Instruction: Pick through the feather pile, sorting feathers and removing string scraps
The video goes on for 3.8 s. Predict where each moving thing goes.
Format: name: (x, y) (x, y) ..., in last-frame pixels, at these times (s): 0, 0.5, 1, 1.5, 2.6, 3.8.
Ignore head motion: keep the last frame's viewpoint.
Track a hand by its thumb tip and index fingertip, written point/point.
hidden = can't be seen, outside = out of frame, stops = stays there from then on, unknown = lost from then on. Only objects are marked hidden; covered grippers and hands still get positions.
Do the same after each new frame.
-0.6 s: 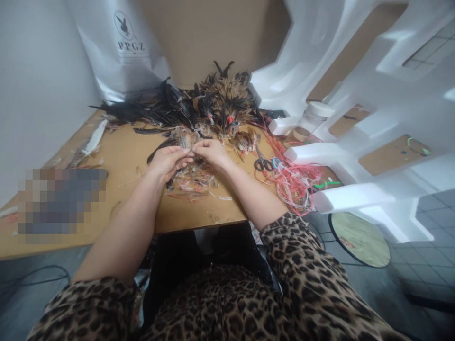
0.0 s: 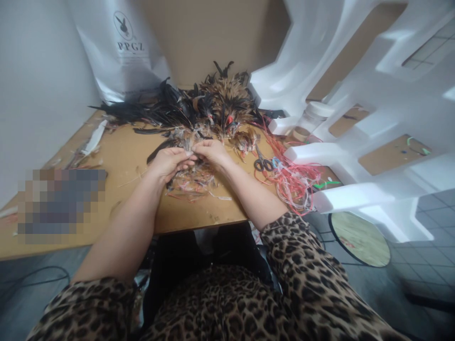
left hand: (193, 154)/(192, 156) (189, 153)/(191, 152) (190, 153)/(189, 153) (192, 156)/(191, 157) (182, 147)/(182, 149) (192, 154)/(191, 154)
right hand: (192, 148)/(194, 150) (191, 147)/(192, 148) (190, 148)/(191, 148) (189, 148)/(192, 149) (208, 149)/(206, 151) (192, 147)/(193, 148)

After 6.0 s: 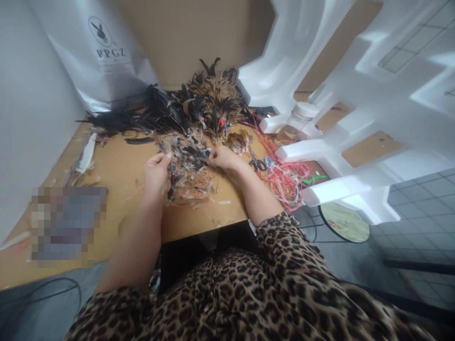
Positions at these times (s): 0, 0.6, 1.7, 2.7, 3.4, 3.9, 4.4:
small bunch of brown-grey feathers: (166, 146) (169, 148) (172, 147) (177, 150) (181, 150) (171, 148) (170, 148)
left hand: (173, 154)/(172, 159) (177, 155)/(176, 158) (180, 156)/(179, 157) (187, 160)/(185, 160) (189, 163)/(188, 165) (177, 155)/(177, 158) (177, 157)/(176, 157)
right hand: (210, 163)/(210, 165) (201, 156)/(200, 153) (189, 156)/(189, 158) (186, 155)/(188, 155) (186, 155)/(190, 158) (205, 156)/(204, 155) (203, 150)/(200, 150)

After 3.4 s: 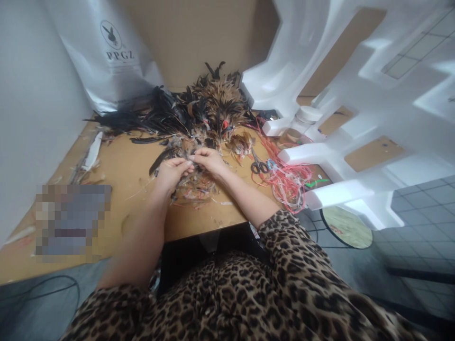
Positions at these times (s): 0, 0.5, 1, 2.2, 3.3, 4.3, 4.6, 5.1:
small bunch of brown-grey feathers: (185, 150) (176, 148) (174, 148) (159, 142) (157, 143) (168, 147) (168, 146) (154, 141)
left hand: (192, 163)/(191, 165) (181, 155)/(181, 158) (181, 157)/(180, 157) (168, 152)/(168, 156) (166, 148)/(164, 152) (176, 155)/(175, 155) (176, 154)/(175, 156) (165, 149)/(165, 150)
right hand: (190, 155)/(194, 158) (208, 156)/(207, 156) (207, 151)/(203, 151) (203, 150)/(204, 144) (200, 156)/(203, 155) (191, 153)/(192, 152) (189, 161)/(191, 161) (192, 151)/(191, 149)

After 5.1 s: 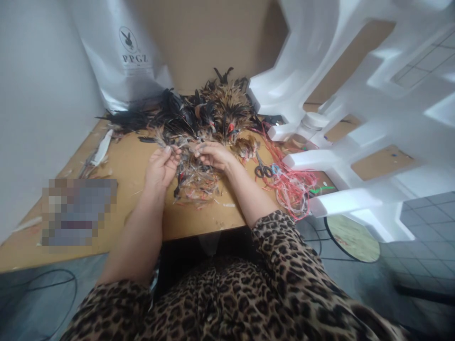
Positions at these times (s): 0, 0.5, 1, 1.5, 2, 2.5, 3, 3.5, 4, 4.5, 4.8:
small bunch of brown-grey feathers: (161, 139) (176, 144) (182, 147) (183, 149) (175, 146) (172, 144) (175, 144) (179, 146) (181, 147) stops
left hand: (172, 148)/(172, 149) (185, 153)/(184, 153) (190, 159)/(189, 160) (191, 161)/(189, 162) (182, 155)/(184, 152) (178, 151)/(177, 151) (182, 153)/(182, 153) (185, 156)/(185, 156) (187, 157)/(187, 157) (190, 159)/(189, 161) (192, 159)/(190, 160)
right hand: (198, 151)/(196, 149) (190, 150)/(193, 150) (190, 154)/(193, 155) (190, 151)/(192, 153) (191, 151)/(190, 150) (189, 155)/(189, 158) (190, 160)/(189, 158) (188, 150)/(188, 151) stops

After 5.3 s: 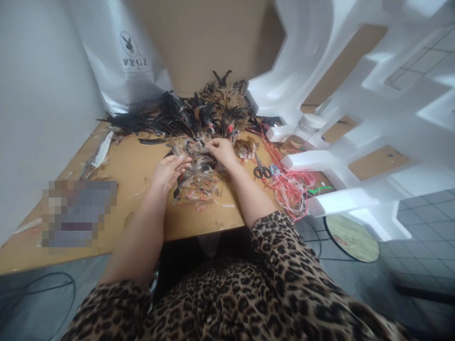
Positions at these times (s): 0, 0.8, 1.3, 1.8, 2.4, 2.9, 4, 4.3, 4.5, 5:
small bunch of brown-grey feathers: (178, 148) (178, 148) (178, 148) (181, 149) (183, 148) (178, 148) (168, 147) stops
left hand: (186, 156)/(185, 160) (185, 156)/(185, 159) (186, 157)/(186, 159) (187, 157)/(186, 160) (191, 160)/(190, 163) (186, 156)/(186, 159) (177, 153)/(177, 155) stops
right hand: (206, 146)/(205, 148) (210, 148)/(209, 150) (196, 148)/(198, 148) (186, 154)/(187, 153) (187, 154)/(191, 156) (206, 145)/(204, 145) (199, 139)/(197, 141) (201, 142)/(201, 144) (203, 144)/(202, 145) (202, 147)/(202, 148)

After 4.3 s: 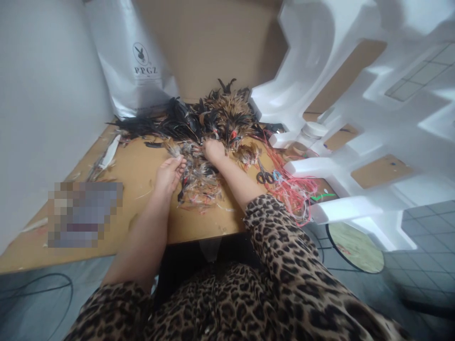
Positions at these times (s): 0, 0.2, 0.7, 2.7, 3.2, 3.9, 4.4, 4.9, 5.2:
small bunch of brown-grey feathers: (174, 151) (175, 151) (175, 151) hidden (186, 153) (177, 149) (168, 147) stops
right hand: (205, 147)/(205, 148) (207, 148)/(206, 150) (206, 152)/(206, 152) (195, 154)/(199, 155) (191, 157)/(195, 159) (212, 156)/(212, 157) (214, 156)/(213, 156) (205, 157)/(205, 157) (208, 164)/(208, 164)

